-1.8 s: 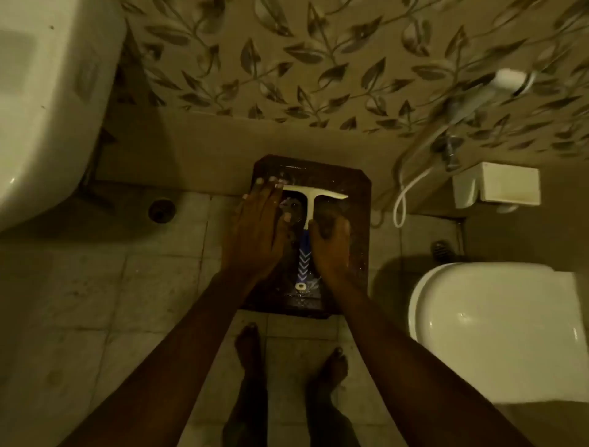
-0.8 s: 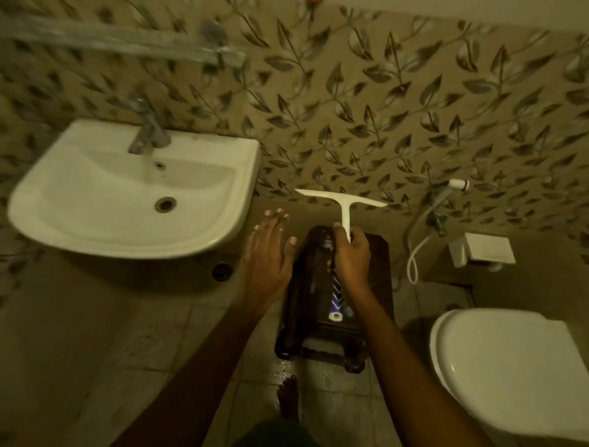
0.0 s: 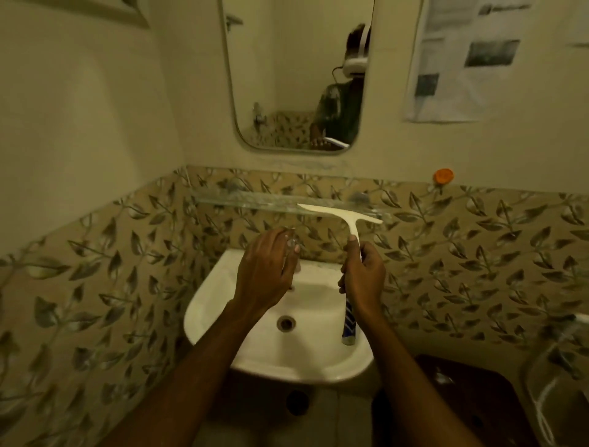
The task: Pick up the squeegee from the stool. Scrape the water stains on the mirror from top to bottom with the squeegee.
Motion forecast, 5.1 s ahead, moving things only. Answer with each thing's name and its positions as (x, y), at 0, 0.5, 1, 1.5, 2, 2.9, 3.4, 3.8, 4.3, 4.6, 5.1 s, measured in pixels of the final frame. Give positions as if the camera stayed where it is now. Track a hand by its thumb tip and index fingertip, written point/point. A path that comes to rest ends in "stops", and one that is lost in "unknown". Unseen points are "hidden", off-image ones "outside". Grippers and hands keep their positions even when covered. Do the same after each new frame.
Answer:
white squeegee with blue patterned handle: (354, 264) (318, 146) (340, 26) outside (343, 37) outside outside (352, 25) outside (352, 53) (354, 35)
left hand: (293, 247)/(289, 235) (247, 128)/(245, 126) (230, 14)/(226, 11) outside/(226, 9) outside/(226, 12) outside/(226, 17) outside/(225, 18) outside/(227, 21) outside/(226, 23) outside/(226, 26) outside/(227, 28)
right hand: (355, 238)/(346, 257) (316, 125)/(310, 136) outside/(334, 2) outside outside/(339, 20) outside outside outside/(340, 12) outside (343, 9)/(340, 38) outside/(342, 17)

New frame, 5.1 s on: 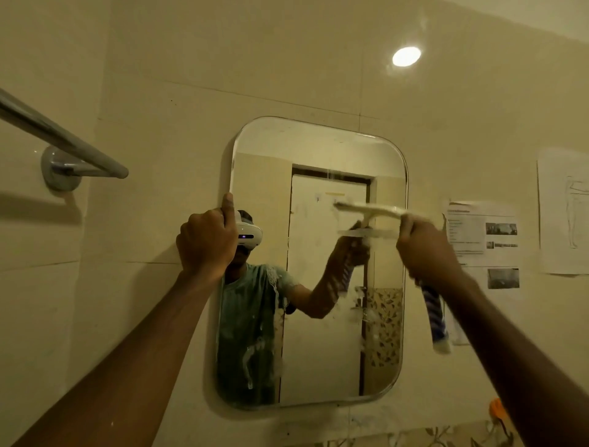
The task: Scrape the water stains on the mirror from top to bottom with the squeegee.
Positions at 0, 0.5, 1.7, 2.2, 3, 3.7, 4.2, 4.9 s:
white squeegee with blue patterned handle: (421, 262) (425, 253) (428, 292) (426, 384) (434, 358) (424, 374) outside (384, 196)
left hand: (230, 195)/(225, 231) (229, 214)/(220, 246) (223, 247)/(218, 277) (221, 263)/(217, 297) (215, 286)/(215, 315) (213, 295)/(213, 320) (218, 294)/(220, 326) (226, 160)/(226, 183)
right hand: (401, 216)/(395, 241) (406, 206)/(400, 232) (408, 241)/(402, 268) (403, 325)/(395, 355) (415, 304)/(407, 336) (410, 322)/(402, 348) (400, 410)/(392, 436) (383, 146)/(370, 177)

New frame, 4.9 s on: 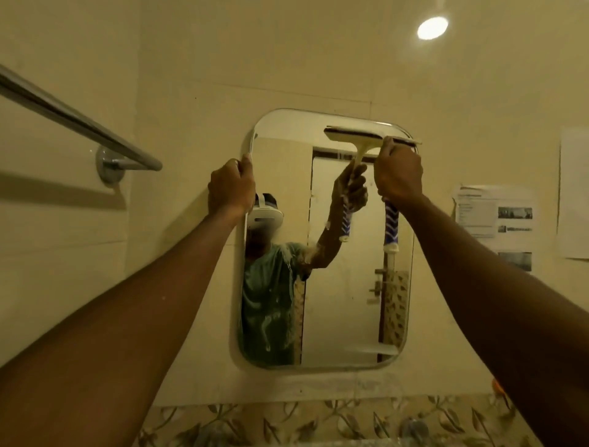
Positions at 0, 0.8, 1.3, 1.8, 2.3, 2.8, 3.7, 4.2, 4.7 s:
white squeegee with blue patterned handle: (390, 182) (382, 180) (376, 245) (365, 257) (380, 185) (373, 236) (348, 180) (347, 195) (337, 310)
left hand: (244, 152)/(245, 173) (248, 156)/(248, 183) (243, 156)/(249, 186) (240, 157)/(247, 185) (240, 160)/(246, 186) (240, 161)/(244, 184) (237, 163)/(243, 193) (234, 162)/(242, 191) (235, 179)/(240, 208)
right hand: (390, 135)/(377, 165) (383, 132)/(368, 164) (372, 205)/(360, 231) (360, 220)/(350, 239) (377, 140)/(366, 165) (368, 191)/(358, 216) (343, 137)/(334, 162) (344, 148)/(333, 175) (331, 279)/(325, 293)

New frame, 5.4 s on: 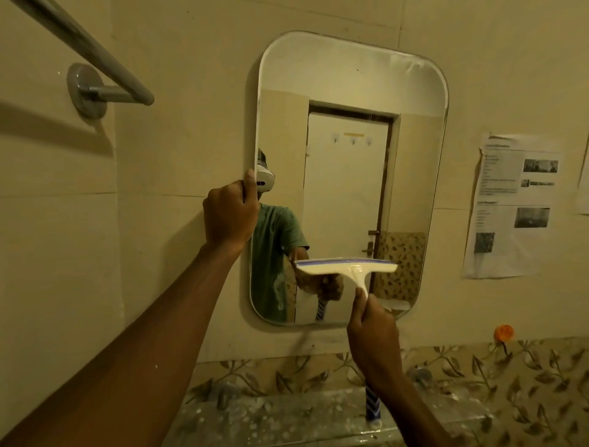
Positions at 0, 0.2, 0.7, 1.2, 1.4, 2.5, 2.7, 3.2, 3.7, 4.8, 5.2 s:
white squeegee with blue patterned handle: (366, 328) (380, 275) (376, 341) (374, 362) (377, 283) (338, 218) (348, 138) (331, 169) (329, 252) (315, 319) (321, 328)
left hand: (249, 171)/(250, 201) (249, 180)/(250, 208) (249, 185)/(249, 215) (248, 189)/(248, 219) (239, 176)/(241, 208) (230, 95)/(256, 127) (222, 89)/(255, 129) (220, 94)/(256, 132) (252, 116)/(252, 144) (251, 145)/(252, 165) (249, 175)/(249, 191)
right hand: (359, 293)/(348, 312) (377, 233)/(363, 256) (369, 295)/(356, 313) (368, 317)/(357, 337) (375, 240)/(361, 264) (326, 169)/(316, 197) (342, 77)/(330, 114) (317, 120)/(311, 147) (315, 202)/(306, 227) (305, 285)/(298, 300) (308, 279)/(299, 306)

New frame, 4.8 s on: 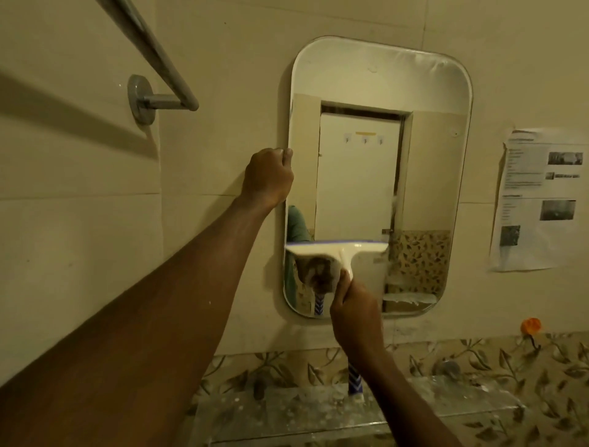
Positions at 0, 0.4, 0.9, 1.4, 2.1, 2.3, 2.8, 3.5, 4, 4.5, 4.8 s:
white squeegee with blue patterned handle: (351, 310) (357, 317) (350, 396) (426, 339) (458, 388) (457, 356) (380, 359) (434, 299) (380, 276) (410, 225) (413, 209)
left hand: (284, 145)/(283, 164) (283, 174)/(281, 189) (281, 185)/(279, 198) (284, 186)/(281, 201) (283, 186)/(278, 203) (281, 187)/(277, 205) (279, 225)/(280, 246) (273, 227)/(283, 248) (269, 232)/(285, 251) (276, 172)/(286, 188) (274, 160)/(290, 183)
right hand: (342, 277)/(332, 292) (343, 272)/(335, 297) (337, 348)/(331, 365) (417, 294)/(408, 321) (437, 336)/(434, 366) (442, 310)/(438, 340) (353, 336)/(357, 355) (413, 284)/(426, 306) (351, 264)/(344, 256) (381, 208)/(375, 212) (381, 200)/(380, 202)

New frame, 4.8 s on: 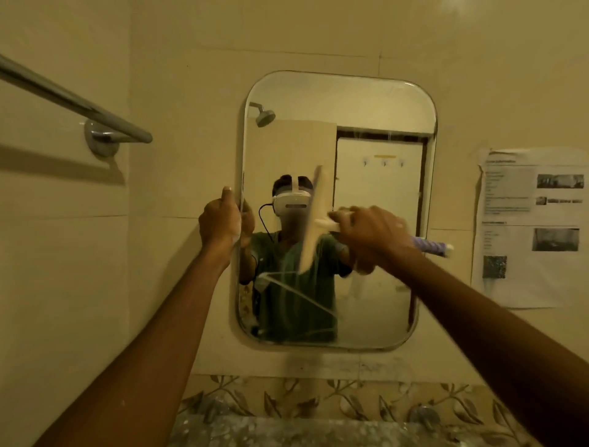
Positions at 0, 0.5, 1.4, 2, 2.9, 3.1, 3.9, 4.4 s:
white squeegee with blue patterned handle: (368, 235) (347, 185) (326, 123) (420, 136) (403, 142) (396, 217) (407, 198) (365, 238)
left hand: (225, 186)/(244, 207) (230, 128)/(248, 155) (218, 101)/(254, 134) (238, 125)/(244, 147) (239, 123)/(237, 152) (238, 123)/(236, 153) (236, 124)/(238, 154) (230, 120)/(237, 147)
right hand: (333, 226)/(336, 227) (314, 168)/(325, 180) (290, 109)/(306, 122) (390, 92)/(392, 127) (392, 85)/(386, 114) (389, 170)/(382, 191) (393, 143)/(384, 173) (352, 185)/(345, 212)

